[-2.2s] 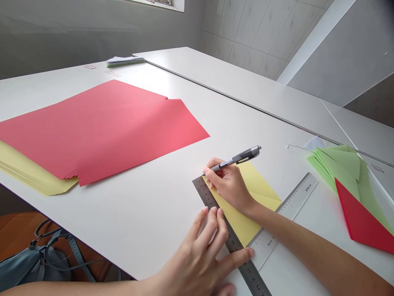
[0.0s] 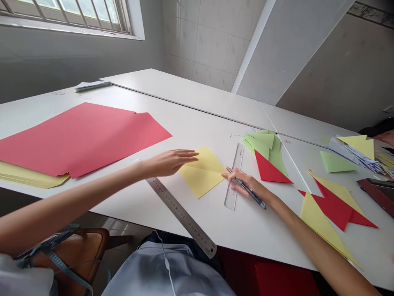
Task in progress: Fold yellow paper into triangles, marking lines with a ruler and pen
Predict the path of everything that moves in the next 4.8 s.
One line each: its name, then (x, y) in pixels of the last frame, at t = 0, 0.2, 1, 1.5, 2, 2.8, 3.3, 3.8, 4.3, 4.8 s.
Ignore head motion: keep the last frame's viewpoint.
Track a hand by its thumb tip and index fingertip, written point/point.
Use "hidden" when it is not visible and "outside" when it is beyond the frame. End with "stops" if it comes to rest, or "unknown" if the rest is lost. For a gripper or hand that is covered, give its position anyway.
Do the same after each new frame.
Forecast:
yellow square paper: (203, 171) (204, 172) (196, 167) (195, 167) (196, 168) (198, 170) (198, 173) (193, 174) (191, 174) (195, 171)
clear plastic ruler: (235, 175) (236, 174) (245, 161) stops
black and silver pen: (249, 192) (255, 191) (232, 173) (226, 171) (227, 171) (243, 171) stops
left hand: (186, 161)/(200, 162) (186, 155)/(201, 158) (189, 172)/(190, 165) (190, 175)/(195, 162) (191, 178)/(196, 161) (193, 173)/(195, 160) (191, 174)/(194, 162) (190, 175)/(194, 160) (185, 166)/(191, 158) (187, 166)/(193, 164)
right hand: (231, 186)/(232, 186) (239, 181)/(241, 186) (218, 161)/(226, 165) (214, 159)/(223, 163) (216, 158)/(224, 163) (236, 153)/(232, 152) (207, 159)/(202, 151) (203, 174)/(188, 153) (198, 177)/(187, 154) (206, 170)/(191, 156)

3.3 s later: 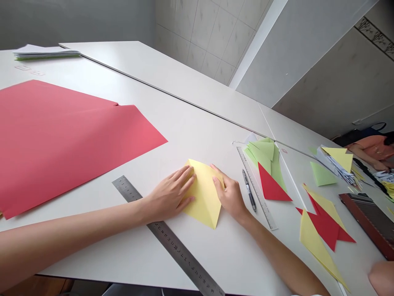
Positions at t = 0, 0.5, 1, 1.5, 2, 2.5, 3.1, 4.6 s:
yellow square paper: (202, 192) (196, 194) (193, 195) (197, 191) (199, 193) (201, 192) (205, 193) (214, 184)
left hand: (194, 196)/(197, 180) (192, 197)/(197, 176) (186, 185)/(193, 173) (190, 187)/(195, 182) (196, 182)/(193, 178) (188, 175)/(190, 171) (191, 177)/(198, 165) (190, 170)/(176, 175)
right hand: (215, 178)/(208, 166) (208, 195)/(194, 174) (203, 200)/(192, 173) (210, 189)/(194, 172) (206, 195)/(195, 174) (209, 197)/(194, 177) (198, 199)/(191, 177) (238, 192)/(228, 174)

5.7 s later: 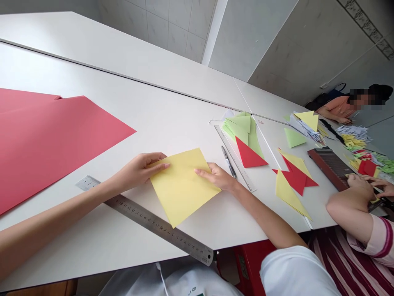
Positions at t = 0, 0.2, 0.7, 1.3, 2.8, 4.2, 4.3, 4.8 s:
yellow square paper: (185, 184) (182, 186) (178, 191) (177, 184) (181, 171) (177, 166) stops
right hand: (194, 170)/(185, 168) (194, 176)/(184, 167) (186, 193)/(180, 169) (189, 186)/(180, 180) (195, 183)/(187, 175) (202, 190)/(190, 179) stops

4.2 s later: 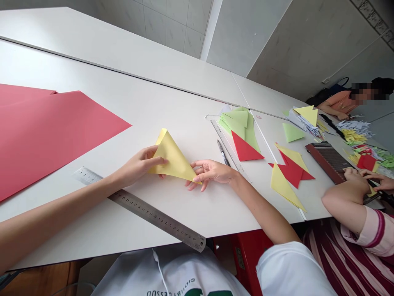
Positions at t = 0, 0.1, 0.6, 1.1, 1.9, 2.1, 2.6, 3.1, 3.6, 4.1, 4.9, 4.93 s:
yellow square paper: (170, 159) (170, 159) (170, 158) (171, 158) (174, 161) (172, 160) (172, 159) (173, 163) (177, 168) (179, 172) (183, 177) (183, 178)
left hand: (171, 160)/(173, 159) (171, 160)/(172, 159) (170, 160)/(172, 159) (171, 160)/(173, 162) (170, 157)/(165, 162) (169, 158)/(165, 161) (169, 158)/(163, 151) (168, 163)/(161, 137) (167, 167)/(167, 140) (170, 171)/(172, 146) (172, 179)/(177, 154) (173, 179)/(178, 154)
right hand: (194, 181)/(184, 172) (194, 181)/(184, 172) (194, 183)/(182, 173) (195, 183)/(181, 172) (193, 184)/(181, 172) (192, 185)/(181, 174) (191, 184)/(180, 175) (185, 184)/(181, 178) (174, 157)/(177, 155) (167, 158)/(173, 148) (169, 142)/(188, 148) (169, 142)/(188, 148)

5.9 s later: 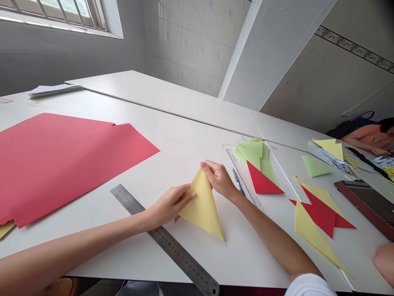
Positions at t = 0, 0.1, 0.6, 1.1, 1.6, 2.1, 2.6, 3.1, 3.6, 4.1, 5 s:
yellow square paper: (202, 206) (203, 205) (202, 204) (197, 192) (195, 182) (202, 171) (199, 172) (199, 175) (197, 189) stops
left hand: (198, 193)/(189, 204) (198, 193)/(189, 204) (199, 192)/(187, 203) (195, 182)/(190, 193) (188, 171)/(183, 187) (184, 169)/(181, 180) (183, 169)/(177, 182) (184, 171)/(179, 183) (200, 207)/(215, 183) (202, 209)/(215, 182) (205, 201)/(216, 181)
right hand: (200, 163)/(212, 175) (201, 163)/(212, 175) (202, 161)/(208, 175) (198, 182)/(200, 180) (205, 208)/(203, 178) (219, 180)/(210, 188) (212, 186)/(208, 190) (211, 188)/(208, 191) (214, 191)/(218, 194) (224, 218)/(220, 203) (224, 232)/(215, 213)

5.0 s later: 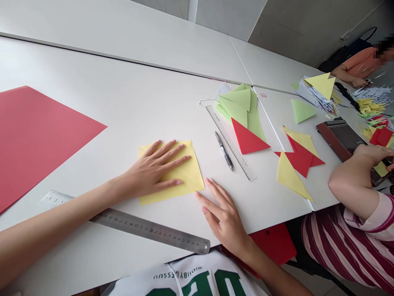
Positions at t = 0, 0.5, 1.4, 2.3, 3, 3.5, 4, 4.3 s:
yellow square paper: (171, 172) (171, 172) (166, 171) (155, 157) (159, 171) stops
steel ruler: (127, 223) (127, 223) (134, 227) (189, 228) (187, 178) (182, 173) (184, 171) (186, 171)
left hand: (180, 183)/(191, 157) (179, 183)/(190, 162) (179, 183)/(189, 161) (158, 160)/(163, 144) (162, 173)/(171, 153) (164, 176)/(167, 148) (166, 174)/(167, 145) (167, 173)/(168, 146)
right hand: (206, 208)/(194, 193) (207, 206)/(196, 191) (191, 253)/(184, 219) (265, 251)/(251, 250) (219, 225)/(210, 211) (206, 200)/(190, 184) (211, 195)/(193, 180) (216, 195)/(196, 184)

